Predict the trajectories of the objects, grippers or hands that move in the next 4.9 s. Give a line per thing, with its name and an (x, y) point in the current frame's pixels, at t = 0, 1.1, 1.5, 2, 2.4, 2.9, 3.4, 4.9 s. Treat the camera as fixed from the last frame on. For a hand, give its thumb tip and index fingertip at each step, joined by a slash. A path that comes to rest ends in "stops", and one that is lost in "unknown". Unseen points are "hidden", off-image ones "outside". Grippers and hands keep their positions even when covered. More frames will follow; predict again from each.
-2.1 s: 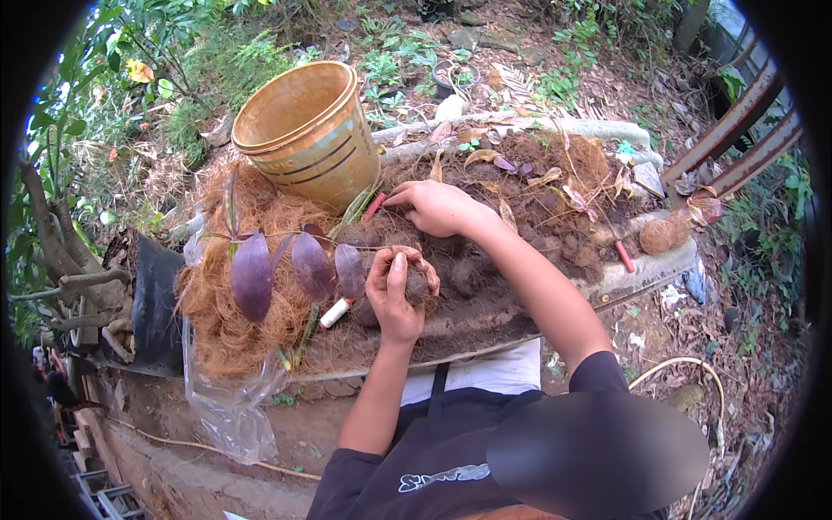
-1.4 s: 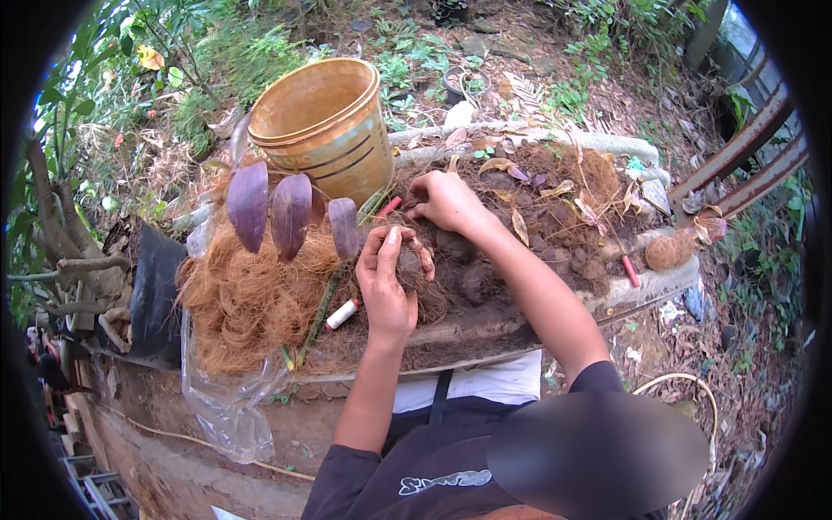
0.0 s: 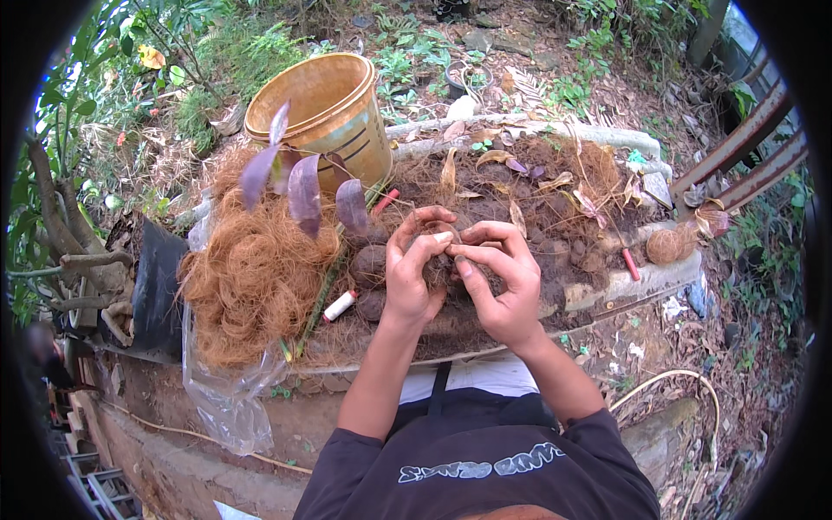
soil ball with purple-leaved plant: (439, 266) (432, 296) (431, 303) (451, 296) (464, 301) (464, 301) (465, 294) (450, 289)
left hand: (435, 224)/(441, 218) (417, 265)/(435, 250) (428, 268)/(447, 241) (467, 274)/(465, 270) (478, 281)/(472, 252) (483, 279)/(486, 259) (476, 271)/(474, 285) (437, 239)/(450, 256)
right hand: (461, 267)/(455, 248) (442, 318)/(444, 285) (465, 296)/(466, 274) (460, 322)/(469, 298) (467, 327)/(481, 291) (470, 323)/(483, 302) (463, 317)/(482, 255) (449, 314)/(461, 277)

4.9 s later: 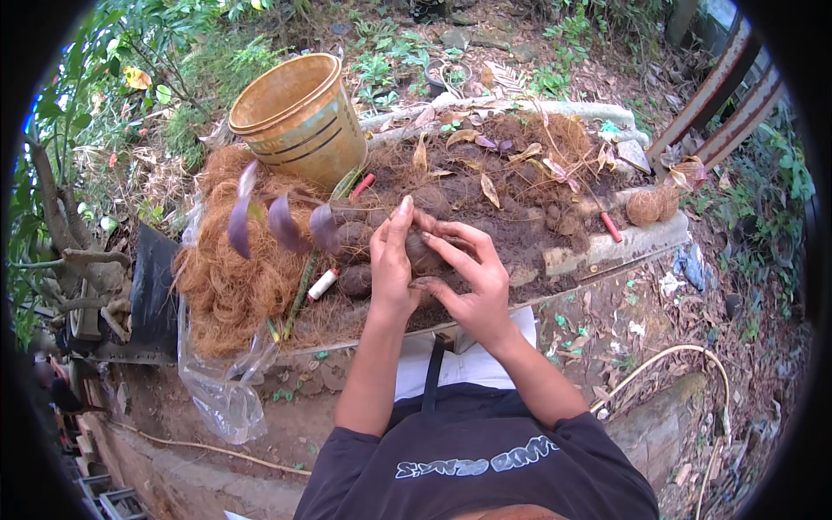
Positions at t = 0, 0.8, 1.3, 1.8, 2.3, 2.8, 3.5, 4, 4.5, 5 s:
soil ball with purple-leaved plant: (422, 253) (353, 246) (347, 245) (354, 239) (344, 236) (344, 240) (363, 260) (398, 256) (394, 236) (387, 244)
round dark soil ball: (429, 203) (429, 203) (451, 185) hidden hidden hidden hidden (444, 165) stops
round dark soil ball: (382, 218) (382, 218) (382, 218) (395, 217) (388, 195) (387, 178) stops
left hand: (406, 207)/(420, 222) (336, 205)/(350, 226) (338, 217)/(344, 195) (338, 212)/(345, 192) (330, 206)/(340, 194) (329, 211)/(338, 203) (350, 228)/(359, 220) (398, 225)/(401, 215) (406, 195)/(405, 198) (387, 209)/(392, 198)
right hand: (425, 280)/(431, 239) (424, 207)/(417, 197) (443, 194)/(442, 162) (415, 227)/(382, 207) (407, 218)/(395, 182) (397, 193)/(392, 164) (420, 211)/(410, 200) (456, 193)/(452, 181) (455, 165)/(450, 157) (459, 266)/(446, 239)

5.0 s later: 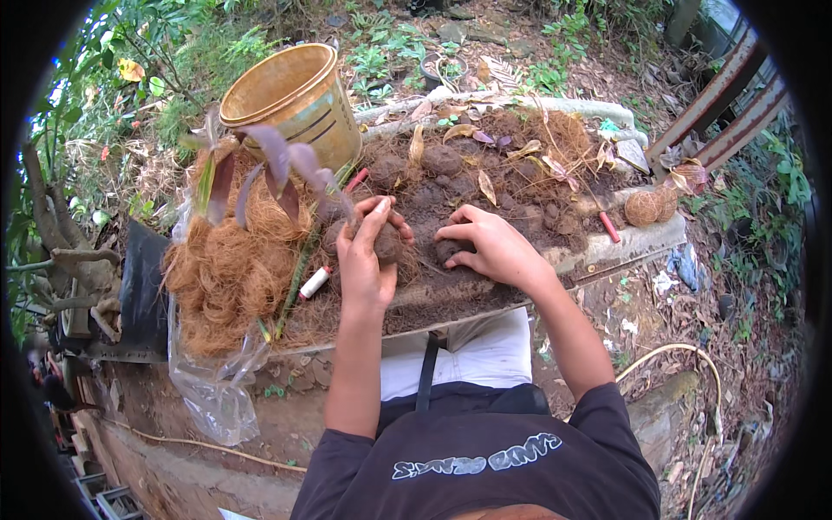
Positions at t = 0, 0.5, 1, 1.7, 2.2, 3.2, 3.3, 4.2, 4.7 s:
soil ball with purple-leaved plant: (382, 243) (421, 255) (421, 252) (424, 259) (424, 260) (428, 268) (430, 268) (425, 266) (420, 271)
left hand: (383, 207)/(388, 195) (454, 230)/(440, 206) (426, 216)/(430, 217) (419, 210)/(437, 218) (389, 207)/(441, 207) (422, 225)/(424, 232) (428, 227)/(426, 219) (413, 235)/(421, 221) (404, 234)/(414, 220)
right hand: (455, 265)/(442, 237) (451, 228)/(449, 212) (465, 217)/(455, 205) (449, 245)/(441, 208) (446, 252)/(444, 236) (447, 276)/(440, 259) (448, 274)/(443, 255) (447, 258)/(437, 237) (442, 277)/(423, 254)

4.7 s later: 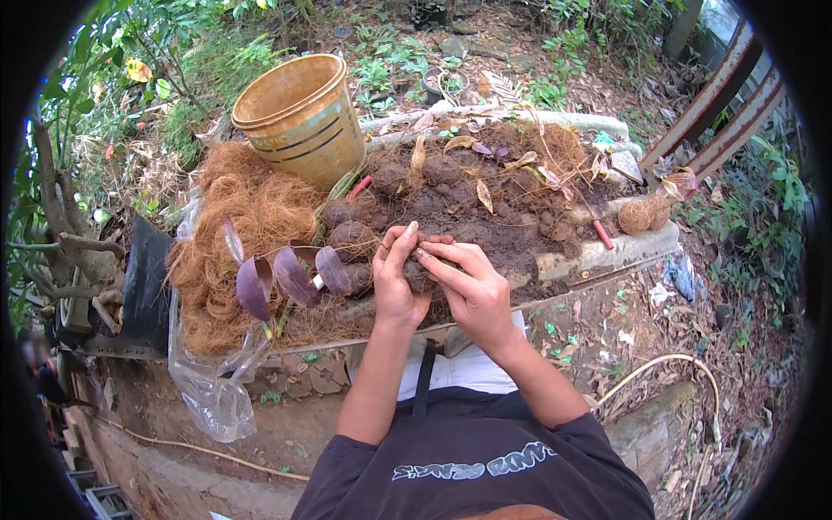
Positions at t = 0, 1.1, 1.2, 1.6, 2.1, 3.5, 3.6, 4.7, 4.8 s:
soil ball with purple-leaved plant: (420, 272) (423, 259) (430, 251) (420, 252) (434, 247) (410, 237) (411, 237) (450, 247) (448, 249)
left hand: (406, 236)/(415, 224) (400, 222)/(425, 206) (402, 218)/(428, 205) (365, 223)/(423, 220) (411, 227)/(444, 208) (370, 214)/(406, 211) (372, 213)/(406, 211) (431, 222)/(451, 226) (431, 224)/(451, 228)
right hand: (441, 278)/(423, 254) (435, 276)/(429, 248) (435, 271)/(438, 235) (451, 253)/(434, 230) (461, 245)/(433, 244) (437, 276)/(442, 244) (437, 280)/(442, 247) (455, 261)/(453, 214) (453, 260)/(452, 215)

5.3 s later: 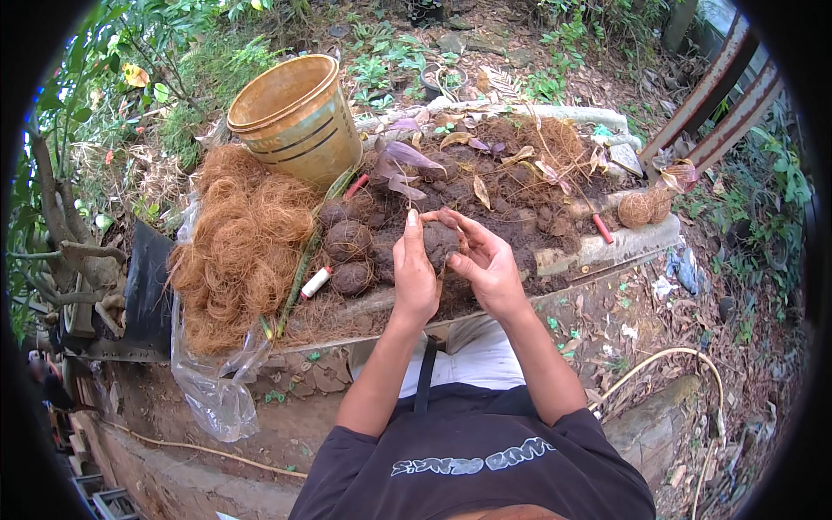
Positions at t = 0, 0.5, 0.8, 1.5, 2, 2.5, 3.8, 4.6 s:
left hand: (404, 216)/(442, 221) (427, 225)/(456, 220) (413, 221)/(448, 224) (408, 208)/(427, 203) (414, 212)/(430, 206) (430, 214)/(439, 208) (450, 233)/(439, 214) (417, 208)/(436, 221)
right hand: (445, 261)/(445, 210) (447, 243)/(455, 191) (447, 237)/(456, 193) (440, 269)/(437, 234) (441, 269)/(438, 242) (448, 267)/(452, 244) (453, 270)/(465, 258) (446, 275)/(442, 258)

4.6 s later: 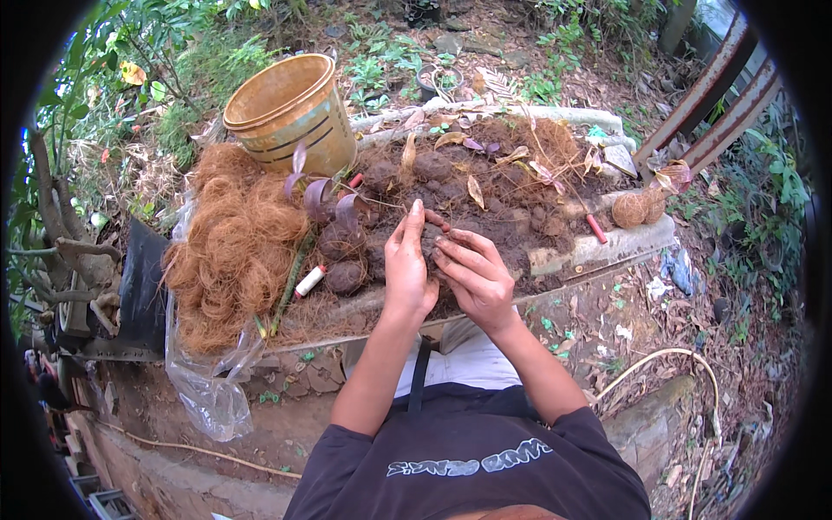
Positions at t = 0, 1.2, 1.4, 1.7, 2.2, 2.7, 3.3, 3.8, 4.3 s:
soil ball with purple-leaved plant: (433, 252) (447, 263) (445, 265) (446, 270) (437, 253) (439, 244) (419, 248) (428, 251) (428, 266)
left hand: (411, 207)/(430, 221) (454, 229)/(452, 244) (445, 231)/(450, 228) (450, 238)/(468, 234) (412, 219)/(436, 207) (431, 243)/(423, 193) (389, 208)/(424, 213) (410, 220)/(427, 207) (426, 237)/(445, 231)
right hand: (440, 275)/(436, 257) (441, 271)/(452, 221) (452, 262)/(458, 217) (458, 258)/(448, 220) (452, 257)/(467, 211) (441, 266)/(450, 227) (426, 278)/(426, 242) (430, 274)/(421, 256) (435, 273)/(435, 268)

